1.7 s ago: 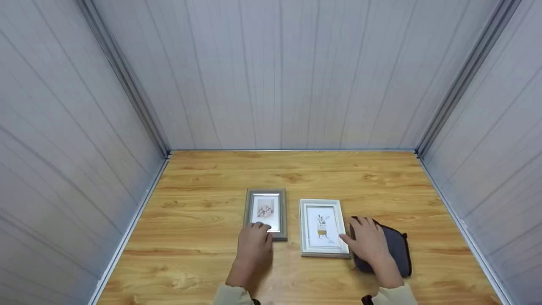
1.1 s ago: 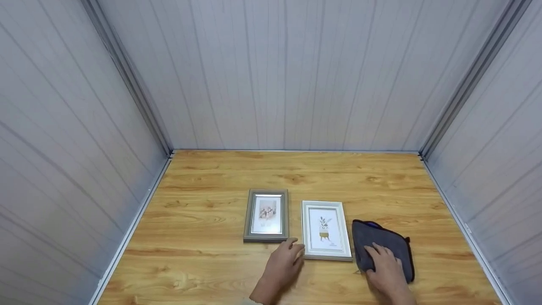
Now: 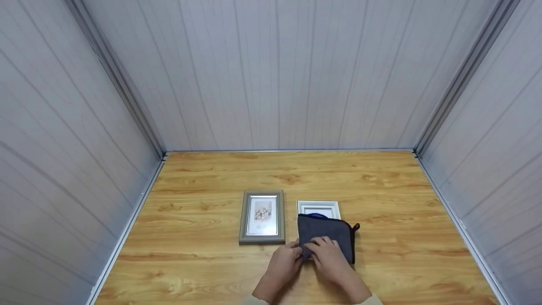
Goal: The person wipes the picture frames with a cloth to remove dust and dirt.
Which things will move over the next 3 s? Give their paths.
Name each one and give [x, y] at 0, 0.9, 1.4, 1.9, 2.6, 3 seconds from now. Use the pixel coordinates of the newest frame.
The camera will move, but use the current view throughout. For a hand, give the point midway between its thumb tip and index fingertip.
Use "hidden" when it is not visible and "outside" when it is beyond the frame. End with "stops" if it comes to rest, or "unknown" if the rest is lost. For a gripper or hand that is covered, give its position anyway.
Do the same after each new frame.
dark gray and blue cloth: [327, 236] [328, 231] [328, 224] [327, 208] [331, 231] [328, 211]
right hand: [304, 248] [303, 238] [304, 232] [301, 214] [301, 234] [300, 216]

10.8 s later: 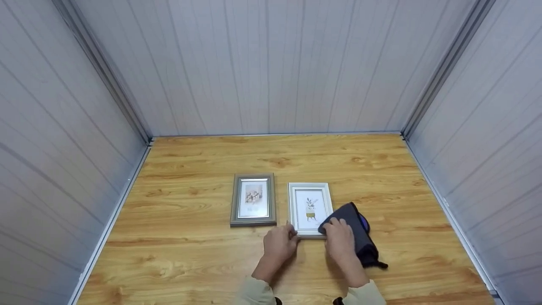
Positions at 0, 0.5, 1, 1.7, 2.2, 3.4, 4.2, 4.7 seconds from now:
dark gray and blue cloth: [352, 231] [345, 226] [329, 224] [328, 218] [324, 201] [330, 222] [325, 195] hidden
right hand: [319, 230] [316, 231] [299, 228] [295, 219] [293, 201] [297, 223] [295, 187] unknown

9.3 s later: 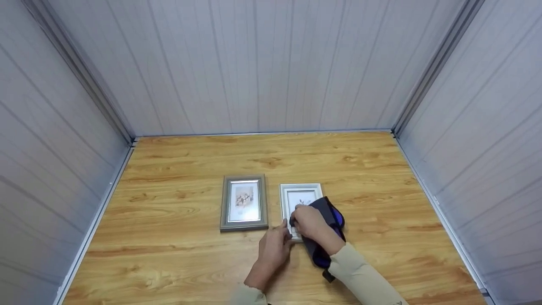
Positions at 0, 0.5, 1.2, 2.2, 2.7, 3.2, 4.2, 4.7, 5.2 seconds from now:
dark gray and blue cloth: [325, 224] [322, 211] [326, 206] [326, 225] [333, 221] [321, 221] [327, 234] [329, 236] [329, 239]
left hand: [288, 239] [289, 237] [289, 237] [288, 230] [288, 230] [289, 236] [288, 227] [288, 233] [227, 224]
right hand: [293, 219] [291, 210] [299, 193] [295, 222] [302, 202] [290, 206] [292, 227] [303, 226] [310, 231]

